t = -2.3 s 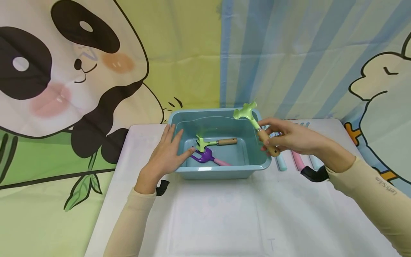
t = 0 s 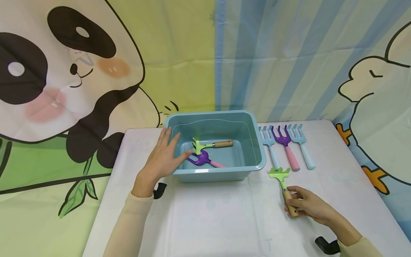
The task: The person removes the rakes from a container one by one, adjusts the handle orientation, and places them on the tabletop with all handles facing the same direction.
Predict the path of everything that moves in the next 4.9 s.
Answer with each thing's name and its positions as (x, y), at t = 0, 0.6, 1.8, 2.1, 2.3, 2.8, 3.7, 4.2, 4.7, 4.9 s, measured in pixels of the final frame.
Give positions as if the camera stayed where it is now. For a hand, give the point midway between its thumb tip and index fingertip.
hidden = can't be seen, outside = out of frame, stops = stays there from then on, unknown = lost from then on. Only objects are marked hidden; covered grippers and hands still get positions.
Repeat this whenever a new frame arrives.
green rake with wooden handle: (285, 190) (285, 190) (275, 190) stops
right hand: (286, 196) (286, 196) (253, 129) (220, 127) (209, 130) (206, 139) (214, 149) stops

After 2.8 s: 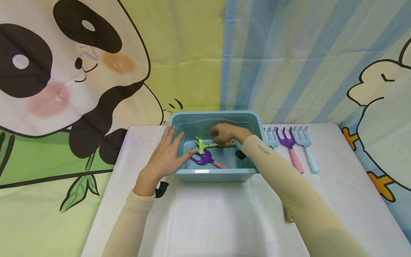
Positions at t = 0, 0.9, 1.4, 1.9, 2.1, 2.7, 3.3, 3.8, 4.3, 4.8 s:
green rake with wooden handle: (215, 145) (215, 147) (215, 150) (215, 150) (216, 149) (220, 140) (243, 129) (286, 142) (307, 168) (313, 189)
right hand: (210, 139) (217, 150) (216, 153) (216, 153) (215, 152) (220, 144) (242, 134) (284, 147) (305, 172) (312, 192)

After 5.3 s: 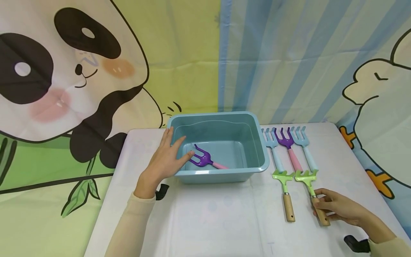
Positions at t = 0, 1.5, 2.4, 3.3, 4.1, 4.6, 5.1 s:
green rake with wooden handle: (313, 196) (302, 185) stops
right hand: (313, 200) (310, 187) (229, 125) (204, 151) (213, 166) (213, 162) (213, 163)

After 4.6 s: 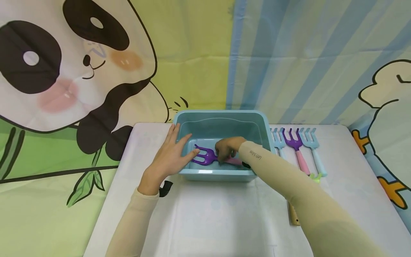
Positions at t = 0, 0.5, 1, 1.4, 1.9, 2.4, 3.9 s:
purple rake with pink handle: (217, 158) (216, 159) (216, 156) (219, 151) (228, 140) (249, 134) (345, 192)
right hand: (219, 161) (218, 161) (218, 158) (221, 153) (230, 143) (252, 138) (344, 198)

